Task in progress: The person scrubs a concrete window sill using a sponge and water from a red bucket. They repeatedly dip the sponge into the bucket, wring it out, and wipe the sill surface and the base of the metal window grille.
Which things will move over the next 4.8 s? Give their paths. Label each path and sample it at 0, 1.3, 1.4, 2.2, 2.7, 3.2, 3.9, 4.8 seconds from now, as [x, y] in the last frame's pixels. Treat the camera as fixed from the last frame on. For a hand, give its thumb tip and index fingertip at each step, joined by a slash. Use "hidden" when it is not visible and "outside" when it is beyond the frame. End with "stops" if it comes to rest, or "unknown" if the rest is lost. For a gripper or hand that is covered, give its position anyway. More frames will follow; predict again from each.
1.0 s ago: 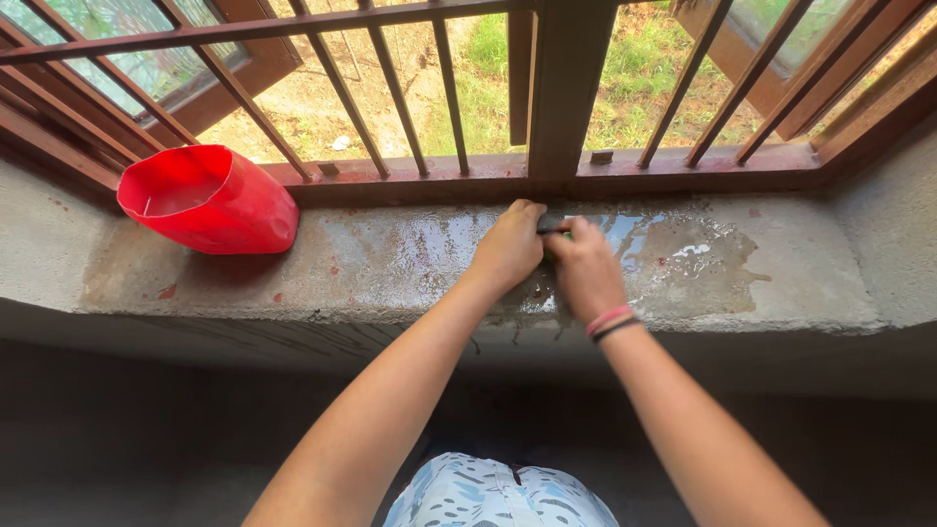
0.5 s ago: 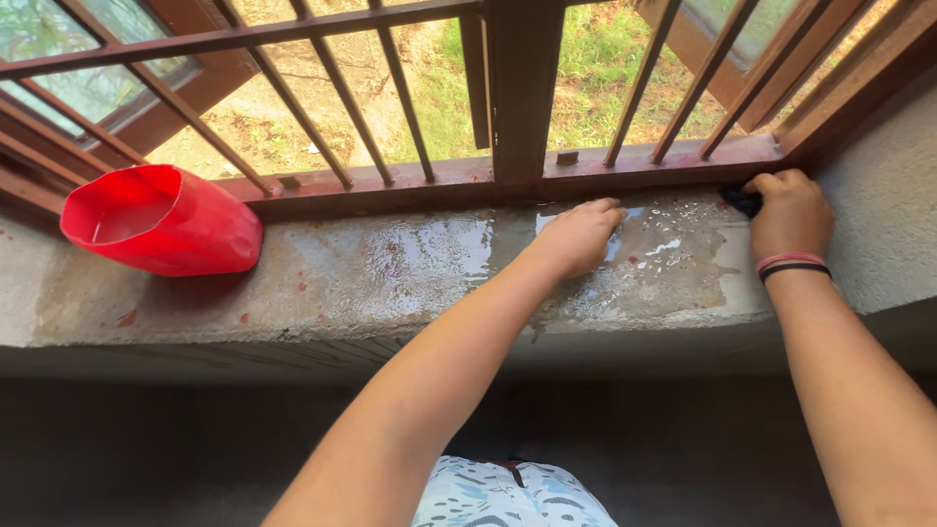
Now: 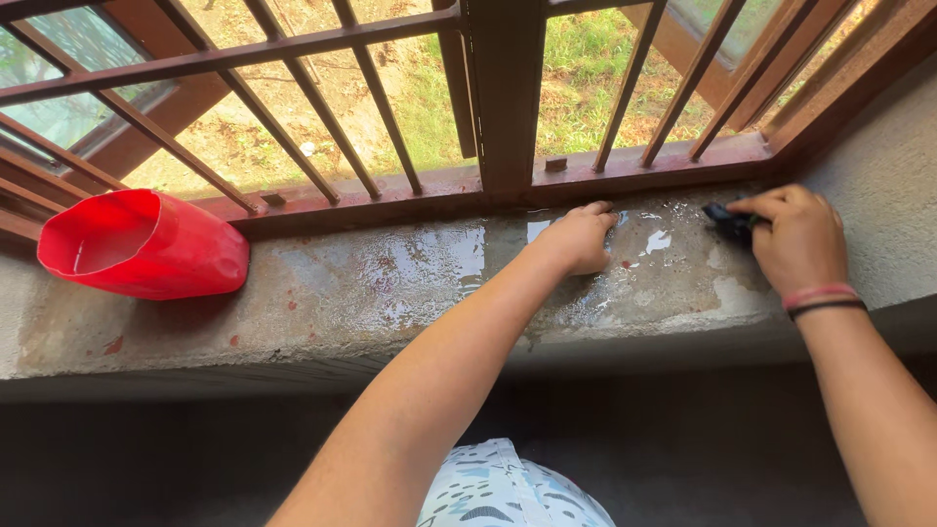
dark green scrubbing sponge: [731, 222] [758, 223] [721, 237] [746, 196] [708, 229] [776, 256] [699, 263] [507, 330]
small grey scrubber: hidden hidden hidden hidden hidden hidden [560, 252] [422, 279]
left hand: [601, 259]/[613, 215] [610, 261]/[619, 211] [612, 258]/[618, 210] [601, 264]/[615, 213] [597, 256]/[617, 211] [604, 257]/[617, 214] [539, 263]/[570, 234] [405, 292]/[439, 270]
right hand: [756, 222]/[730, 212] [774, 230]/[766, 228] [747, 250]/[728, 228] [763, 194]/[758, 195] [726, 235]/[714, 227] [802, 255]/[791, 255] [724, 273]/[702, 251] [528, 346]/[502, 324]

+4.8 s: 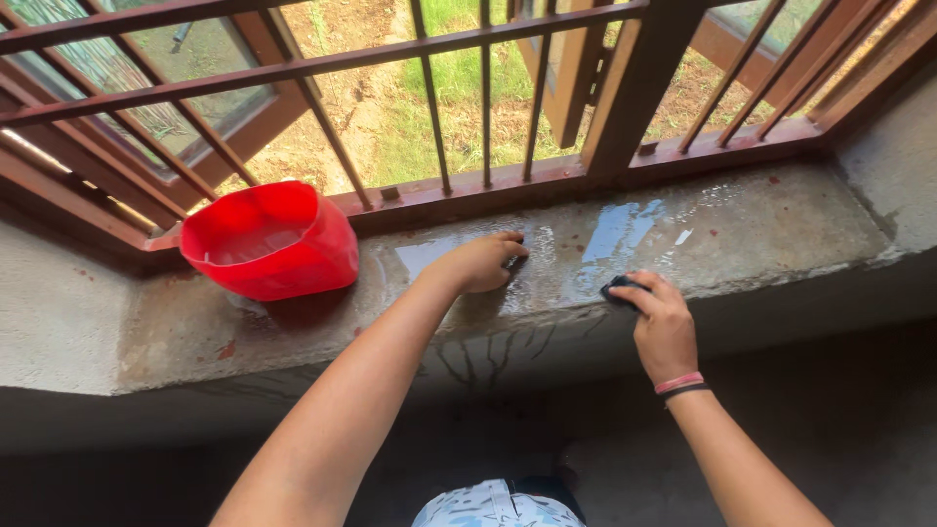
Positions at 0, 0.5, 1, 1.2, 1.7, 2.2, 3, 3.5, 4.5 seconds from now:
dark green scrubbing sponge: [621, 291] [450, 319] [564, 233] [483, 258] [438, 294] [266, 164] hidden hidden [309, 227]
small grey scrubber: [514, 262] [466, 276] [439, 263] [443, 257] hidden hidden hidden hidden hidden
left hand: [500, 274]/[527, 254] [447, 287]/[475, 265] [421, 277]/[448, 247] [424, 270]/[452, 240] [405, 239]/[425, 216] [236, 191]/[255, 186] [310, 223]/[329, 218] [290, 223]/[304, 218] [318, 243]/[331, 242]
right hand: [643, 304]/[617, 286] [471, 336]/[441, 326] [571, 239]/[559, 224] [493, 268]/[475, 256] [453, 289]/[427, 285] [273, 160]/[256, 151] [339, 217]/[341, 220] [345, 238]/[347, 242] [316, 225]/[315, 222]

